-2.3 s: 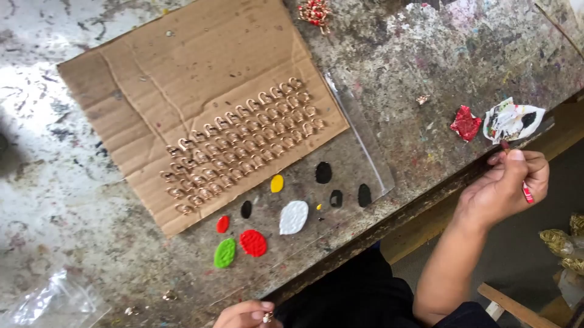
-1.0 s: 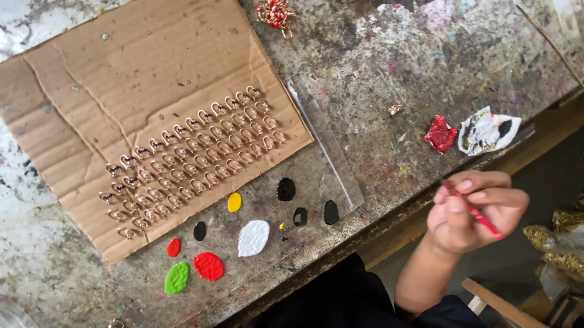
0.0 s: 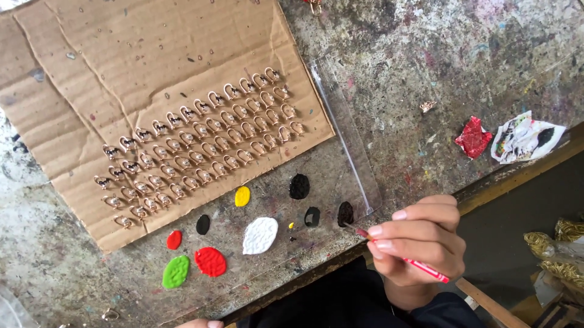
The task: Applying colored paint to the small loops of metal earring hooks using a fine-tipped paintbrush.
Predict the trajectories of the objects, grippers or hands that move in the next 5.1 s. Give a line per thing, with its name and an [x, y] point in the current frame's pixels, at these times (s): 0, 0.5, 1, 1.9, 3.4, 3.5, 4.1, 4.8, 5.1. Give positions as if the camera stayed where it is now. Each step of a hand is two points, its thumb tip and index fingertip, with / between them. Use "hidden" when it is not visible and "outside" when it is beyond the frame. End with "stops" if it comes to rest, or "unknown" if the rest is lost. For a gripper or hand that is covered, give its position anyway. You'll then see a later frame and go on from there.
red fine-tipped paintbrush: [401, 256] [397, 257] [398, 263] outside outside stops
right hand: [376, 249]/[382, 244] [374, 250]/[380, 246] [376, 254]/[384, 252] outside outside outside stops

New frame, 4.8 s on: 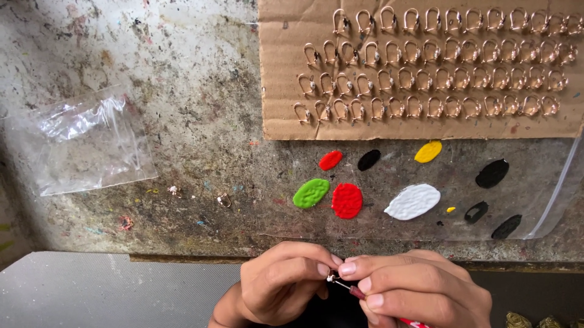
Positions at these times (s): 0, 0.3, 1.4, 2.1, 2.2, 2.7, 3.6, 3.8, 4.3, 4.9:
red fine-tipped paintbrush: [401, 319] [402, 317] [401, 321] outside outside outside outside outside outside [397, 326]
small metal earring hook: [332, 276] [332, 276] [332, 278] [333, 278] [321, 277] [303, 276] [344, 299] [341, 294] [328, 293] [329, 292]
left hand: [324, 274]/[325, 270] [325, 274]/[325, 270] [327, 277]/[325, 271] [332, 282]/[323, 279] [325, 278]/[315, 287] [306, 282]/[300, 278] [336, 291]/[335, 300] [334, 288]/[331, 288] [318, 281]/[322, 284] [320, 280]/[323, 282]
right hand: [361, 303]/[373, 303] [362, 304]/[372, 304] [361, 303]/[375, 305] outside outside outside outside outside [363, 319]/[369, 319] [356, 312]/[361, 310]

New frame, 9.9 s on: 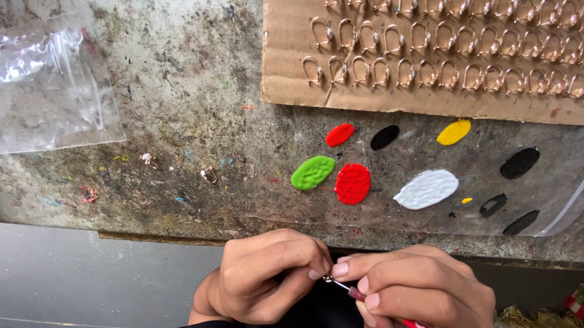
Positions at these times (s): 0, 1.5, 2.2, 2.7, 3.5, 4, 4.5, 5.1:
red fine-tipped paintbrush: [401, 320] outside outside outside outside stops
small metal earring hook: [328, 278] [331, 282] [337, 294] [330, 298] stops
left hand: [316, 263]/[318, 270] [318, 284]/[318, 282] [329, 289]/[329, 284] [323, 287]/[323, 286] stops
right hand: [358, 294]/[369, 306] [379, 319]/[382, 312] outside/[393, 326] outside outside/[379, 327] stops

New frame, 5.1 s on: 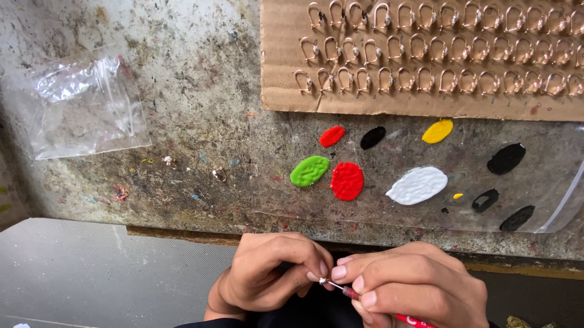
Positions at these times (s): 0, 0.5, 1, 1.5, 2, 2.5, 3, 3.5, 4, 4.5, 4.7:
red fine-tipped paintbrush: [398, 316] [397, 316] [396, 316] [395, 316] [395, 316] [396, 318] outside [413, 320] [399, 325] [379, 312] [376, 309]
small metal earring hook: [323, 281] [323, 281] [323, 280] [323, 281] [322, 280] [322, 280] [326, 281] [331, 285] [317, 271] [317, 264] [318, 262]
left hand: [315, 271]/[318, 270] [315, 271]/[318, 270] [315, 272]/[318, 270] [315, 271]/[317, 270] [314, 270]/[316, 270] [316, 270]/[316, 270] [317, 278]/[314, 277] [322, 284]/[316, 277] [307, 261]/[309, 264] [306, 256]/[310, 254] [306, 254]/[311, 252]
right hand: [359, 304]/[364, 302] [358, 305]/[365, 302] [358, 304]/[364, 301] [357, 303]/[363, 301] [357, 302]/[363, 302] [357, 306]/[364, 305] [377, 312]/[392, 310] [373, 315]/[378, 309] [361, 306]/[369, 304] [347, 293]/[354, 295] [345, 288]/[352, 291]

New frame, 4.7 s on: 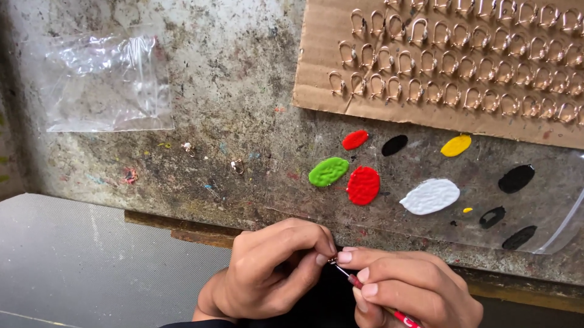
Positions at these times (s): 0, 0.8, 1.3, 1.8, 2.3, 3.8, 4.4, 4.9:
red fine-tipped paintbrush: [390, 311] [382, 302] [381, 300] stops
right hand: [359, 289]/[366, 292] [354, 284]/[363, 287] [352, 285]/[361, 285] [351, 288]/[360, 286] [352, 293]/[361, 286] stops

